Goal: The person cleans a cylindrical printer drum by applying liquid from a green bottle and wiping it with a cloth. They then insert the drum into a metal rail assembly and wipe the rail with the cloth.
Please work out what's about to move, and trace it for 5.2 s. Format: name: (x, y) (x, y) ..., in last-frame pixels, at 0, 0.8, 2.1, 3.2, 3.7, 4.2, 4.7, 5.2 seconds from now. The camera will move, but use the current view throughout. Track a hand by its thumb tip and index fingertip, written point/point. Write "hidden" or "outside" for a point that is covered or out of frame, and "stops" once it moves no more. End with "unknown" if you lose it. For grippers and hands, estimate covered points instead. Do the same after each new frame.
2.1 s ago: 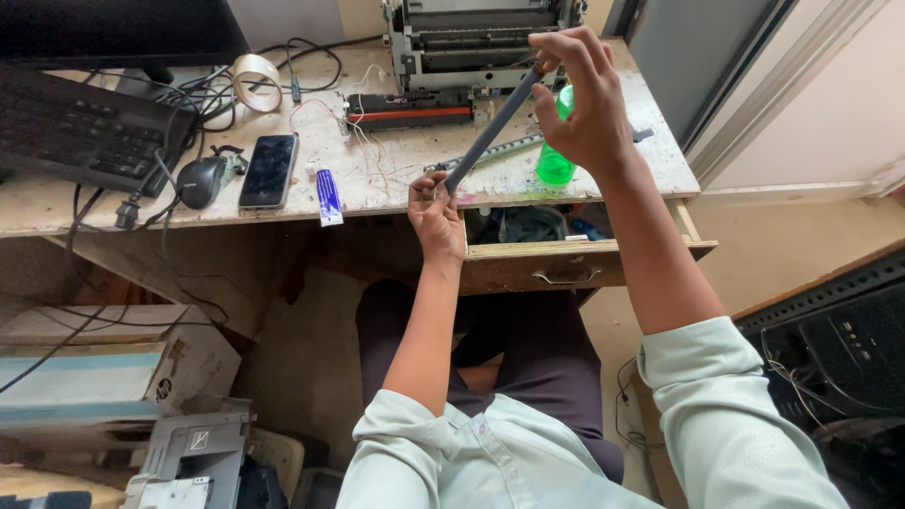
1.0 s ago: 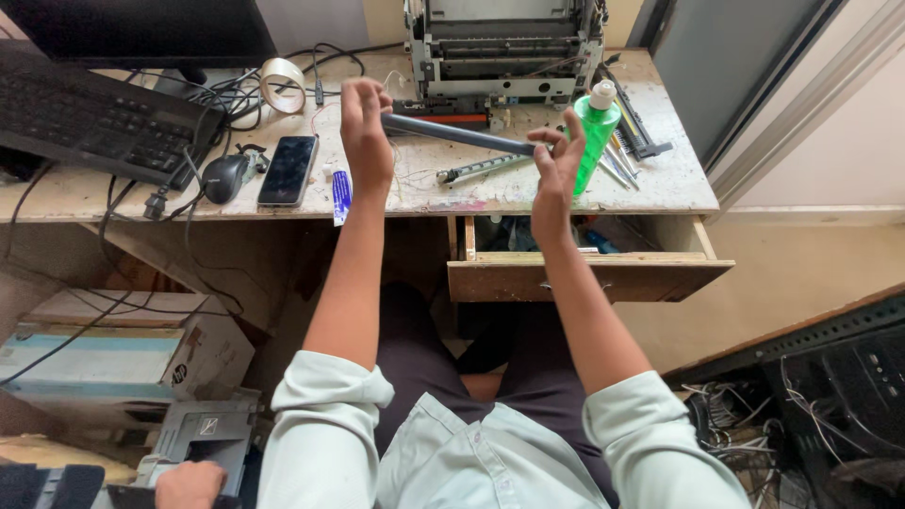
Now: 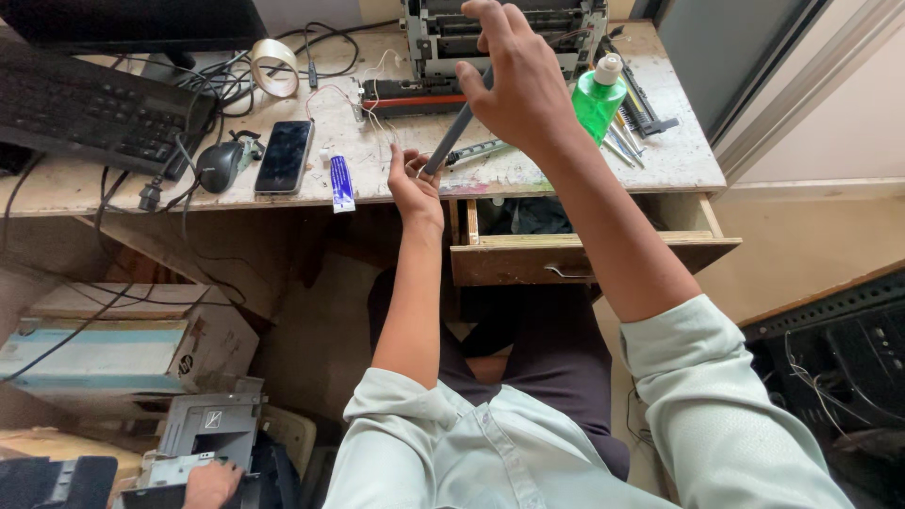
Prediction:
gray cylindrical printer drum: (462, 116) (466, 114) (468, 117) (467, 117) (467, 119) (456, 118) (439, 123) (417, 116)
green bottle with white cap: (594, 107) (586, 111) (612, 30) (607, 32) (578, 109) (565, 100) stops
left hand: (393, 148)/(411, 156) (389, 150)/(400, 157) (387, 151)/(397, 157) (386, 152)/(396, 160) (383, 151)/(393, 158) (372, 150)/(382, 158) (357, 157)/(364, 163) (352, 71)/(346, 82)
right hand: (467, 67)/(475, 10) (553, 119)/(610, 78) (592, 58)/(574, 16) (583, 53)/(573, 16) (551, 119)/(610, 77) (519, 85)/(533, 21) (486, 96)/(488, 31) (504, 121)/(520, 95)

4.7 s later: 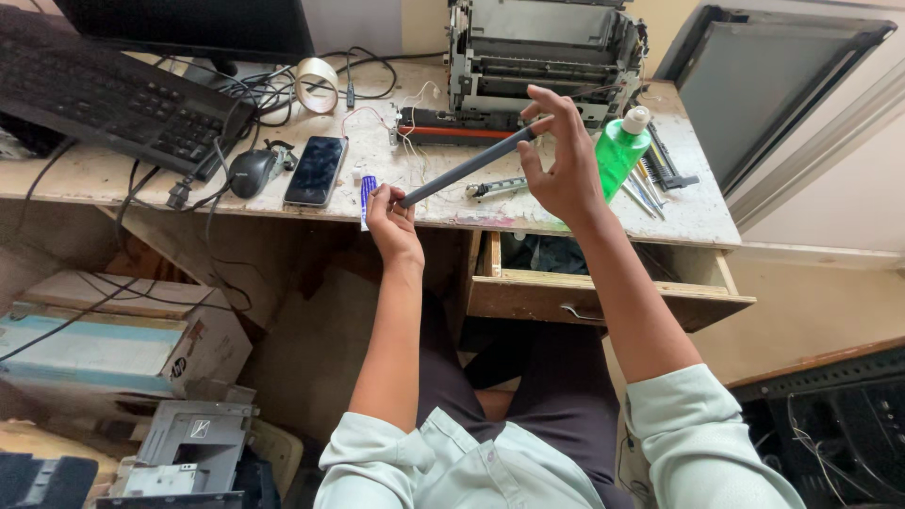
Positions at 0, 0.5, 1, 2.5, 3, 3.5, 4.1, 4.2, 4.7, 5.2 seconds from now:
gray cylindrical printer drum: (470, 167) (449, 157) (462, 155) (470, 184) (477, 175) (469, 204) (482, 194) (485, 195) (526, 200) (485, 174)
left hand: (383, 188)/(389, 195) (397, 110)/(388, 119) (434, 109)/(423, 120) (360, 171)/(382, 161) (391, 193)/(408, 189) (353, 112)/(383, 102) (400, 204)/(406, 207) (402, 198)/(404, 203) (508, 129)/(497, 133) (397, 177)/(398, 182)
right hand: (521, 148)/(533, 90) (531, 171)/(548, 148) (540, 173)/(544, 155) (492, 231)/(517, 192) (474, 186)/(487, 125) (463, 310)/(477, 303) (509, 185)/(540, 128) (517, 185)/(550, 133) (555, 207)/(560, 186) (539, 166)/(561, 123)

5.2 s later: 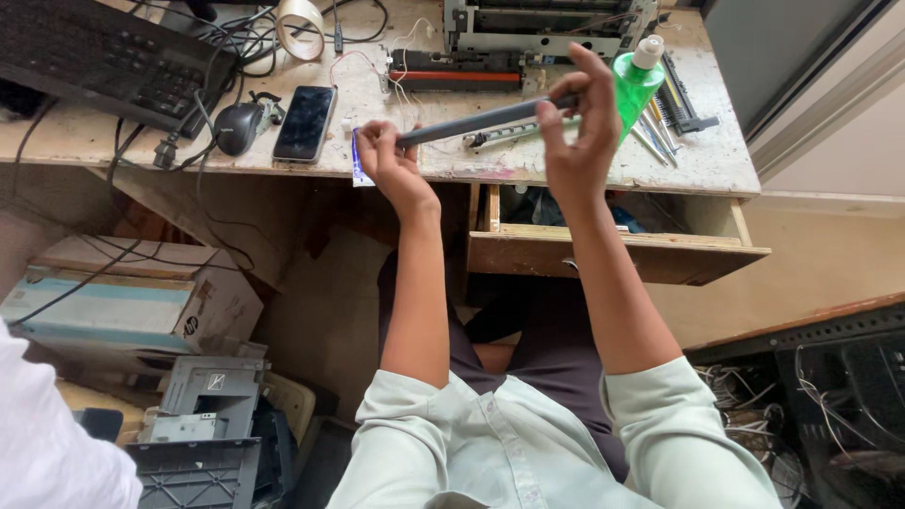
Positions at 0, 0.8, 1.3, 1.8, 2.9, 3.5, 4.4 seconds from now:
gray cylindrical printer drum: (484, 120) (446, 156) (475, 151) (445, 148) (383, 177) (442, 174) (453, 210)
left hand: (388, 127)/(390, 132) (324, 57)/(356, 49) (368, 126)/(386, 122) (370, 179)/(379, 180) (319, 157)/(317, 154) (401, 145)/(408, 142) (446, 175)/(440, 152)
right hand: (543, 108)/(568, 56) (444, 269)/(432, 260) (467, 213)/(481, 170) (449, 140)/(457, 81) (473, 168)/(468, 153) (529, 153)/(522, 154) (523, 156)/(517, 166)

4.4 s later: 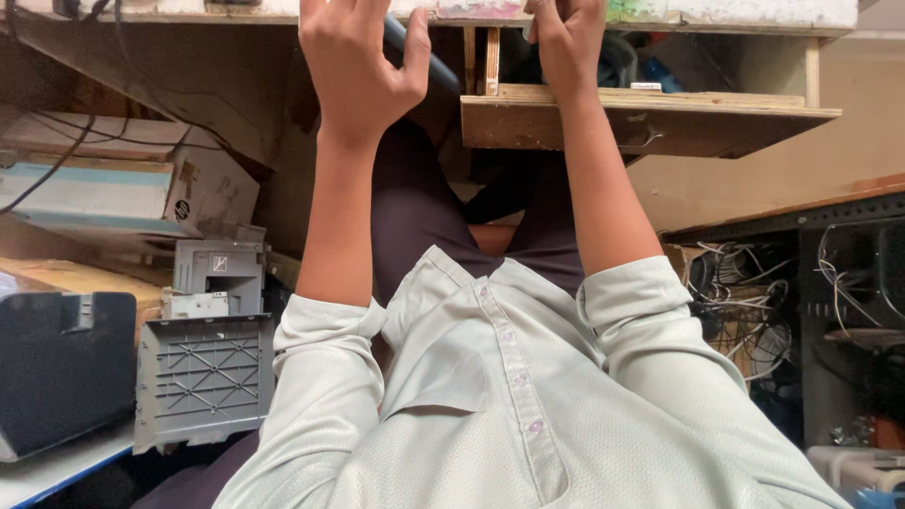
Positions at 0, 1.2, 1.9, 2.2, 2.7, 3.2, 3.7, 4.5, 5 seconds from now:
gray cylindrical printer drum: (433, 64) (416, 27) (421, 45) (425, 24) (416, 26) (400, 32) outside outside outside
left hand: (420, 9)/outside (374, 9)/outside (377, 11)/outside (381, 8)/outside (380, 18)/outside (355, 14)/outside (294, 31)/(321, 1) (332, 60)/(343, 30) (325, 57)/(337, 28)

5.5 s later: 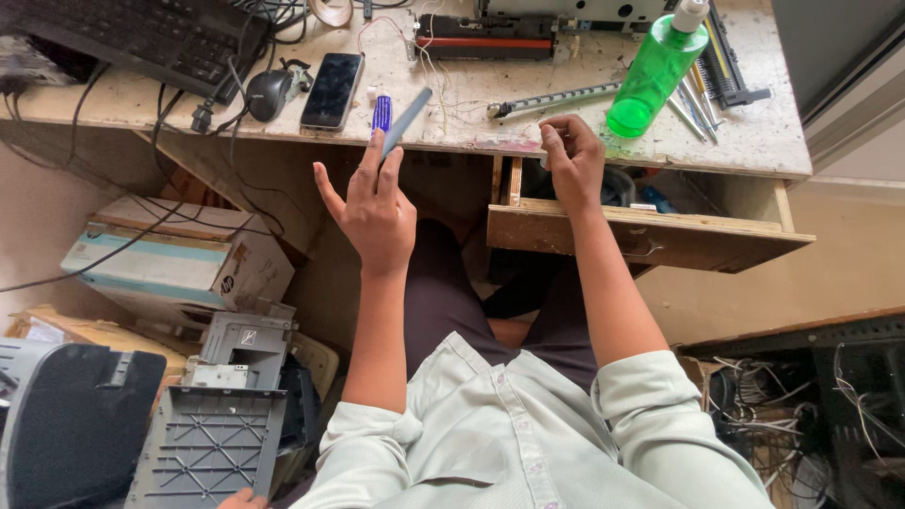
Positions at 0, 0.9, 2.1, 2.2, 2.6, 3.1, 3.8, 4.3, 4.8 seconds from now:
gray cylindrical printer drum: (403, 122) (397, 97) (504, 130) (523, 133) (548, 128) (611, 116) (652, 34) (617, 94) (581, 106)
left hand: (386, 173)/(398, 150) (384, 171)/(397, 151) (452, 170)/(433, 155) (465, 174)/(445, 159) (455, 186)/(440, 172) (524, 165)/(503, 132) (538, 173)/(501, 127) stops
right hand: (546, 128)/(543, 131) (546, 129)/(543, 131) (531, 139)/(553, 92) (523, 147)/(531, 105) (531, 145)/(532, 119) (570, 130)/(580, 104) (570, 106)/(588, 55) (564, 133)/(570, 82) (553, 133)/(551, 93)

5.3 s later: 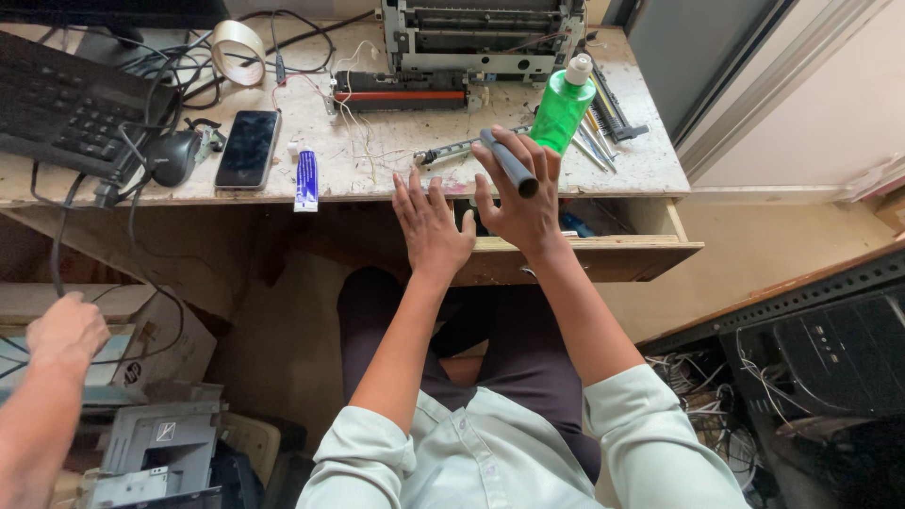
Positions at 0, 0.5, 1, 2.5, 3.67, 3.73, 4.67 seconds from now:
gray cylindrical printer drum: (508, 161) (555, 238) (553, 161) (458, 167) (457, 180) (454, 178) (449, 168)
green bottle with white cap: (560, 110) (560, 110) (560, 110) (514, 123) (170, 220) (90, 253) hidden
left hand: (469, 214)/(434, 178) (471, 215)/(436, 178) (469, 211)/(434, 175) (473, 212)/(433, 178) (244, 234)/(180, 243) (175, 252)/(96, 275) outside
right hand: (481, 176)/(477, 144) (501, 174)/(480, 168) (499, 164)/(501, 131) (481, 162)/(522, 133) (461, 185)/(458, 171) stops

